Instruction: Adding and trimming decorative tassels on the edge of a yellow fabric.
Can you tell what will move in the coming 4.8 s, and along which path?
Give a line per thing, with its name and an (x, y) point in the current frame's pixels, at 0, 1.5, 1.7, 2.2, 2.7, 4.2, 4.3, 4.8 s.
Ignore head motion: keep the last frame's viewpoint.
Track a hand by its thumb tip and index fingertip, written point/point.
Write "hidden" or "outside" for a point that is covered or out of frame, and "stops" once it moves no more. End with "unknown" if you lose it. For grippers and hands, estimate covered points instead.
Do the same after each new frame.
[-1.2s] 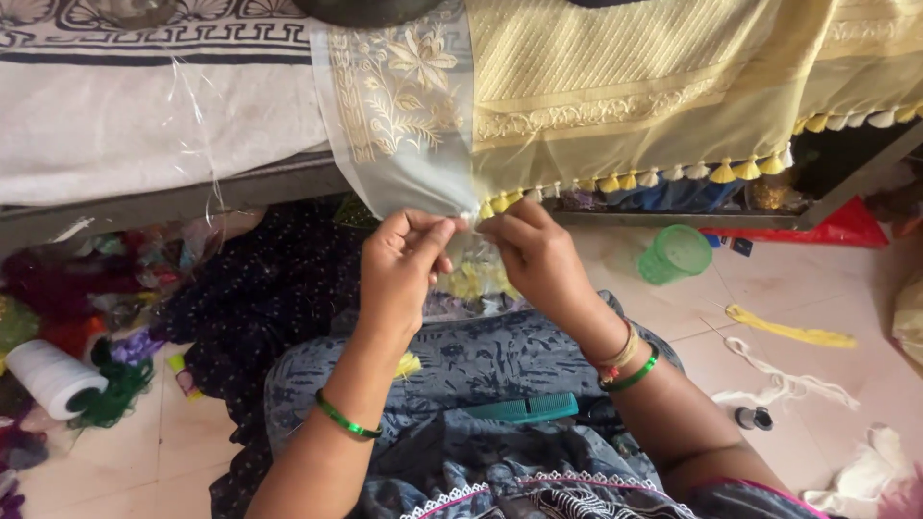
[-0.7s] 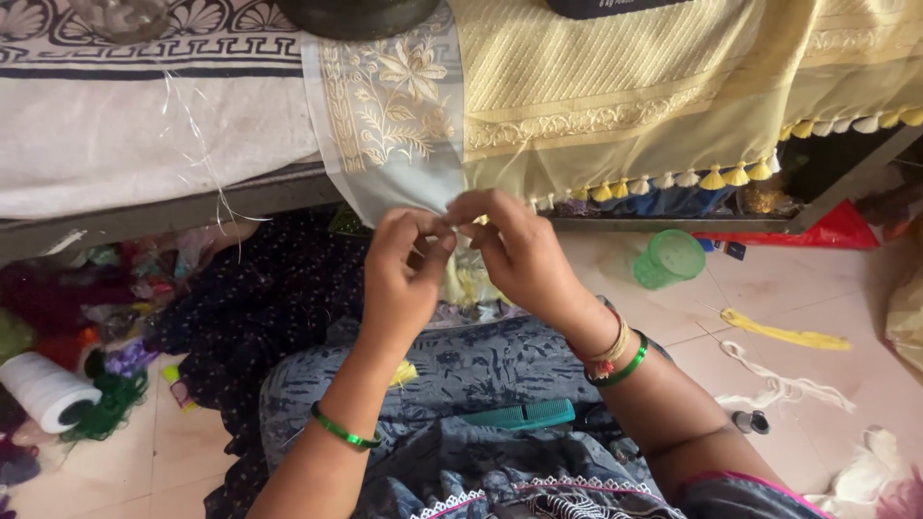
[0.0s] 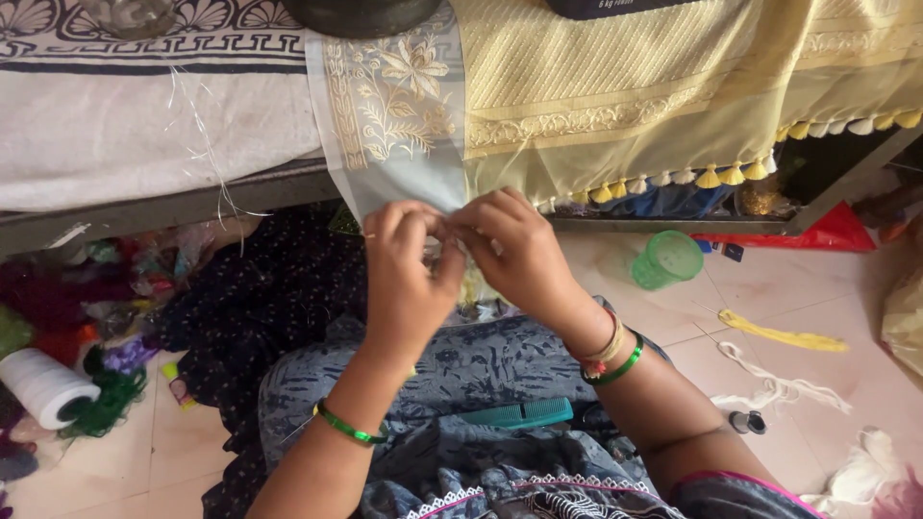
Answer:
yellow fabric with grey border and tassels: (606, 110) (593, 107) (567, 104) (540, 106) (516, 102) (544, 98) stops
black-handled scissors: hidden (601, 408) (585, 425) (668, 419) (537, 281) (555, 268) (581, 327) hidden
cream silk thread bundle: (464, 271) (439, 269) (438, 243) (430, 254) (412, 248) (423, 269) (420, 272) (436, 250)
left hand: (451, 235)/(441, 232) (435, 256)/(433, 253) (447, 248)/(440, 247) (426, 209)/(417, 214) (403, 222)/(403, 223) (422, 229)/(432, 228) (427, 239)/(437, 241) (424, 198)/(447, 200)
right hand: (463, 234)/(453, 223) (571, 432)/(550, 416) (609, 453)/(583, 428) (671, 435)/(666, 426) (558, 332)/(574, 322) (583, 317)/(594, 283) (604, 362)/(614, 331) (479, 327)/(465, 298)

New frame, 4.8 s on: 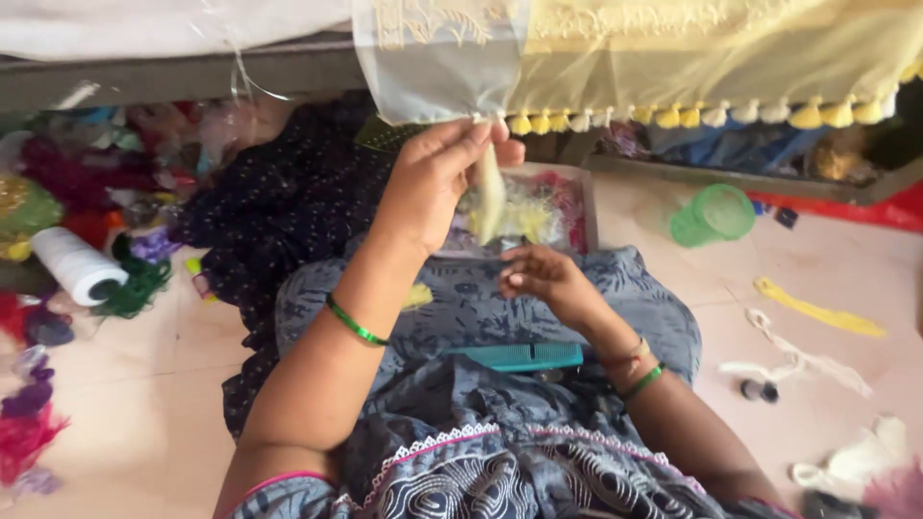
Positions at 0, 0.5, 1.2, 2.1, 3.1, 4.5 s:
yellow fabric with grey border and tassels: (646, 22) (646, 22) (692, 23) (675, 22) (700, 46) (723, 81)
cream silk thread bundle: (489, 192) (522, 215) hidden hidden (485, 211) (515, 209)
left hand: (486, 131)/(509, 137) (522, 171)/(545, 180) (470, 146)/(475, 155) (478, 166)/(485, 165) (462, 156)/(482, 155) (480, 130)/(542, 117)
right hand: (510, 281)/(498, 250) (562, 201)/(545, 187) (539, 172)/(531, 168) (500, 171)/(501, 168) (474, 201)/(496, 160) (772, 404)/(760, 388)

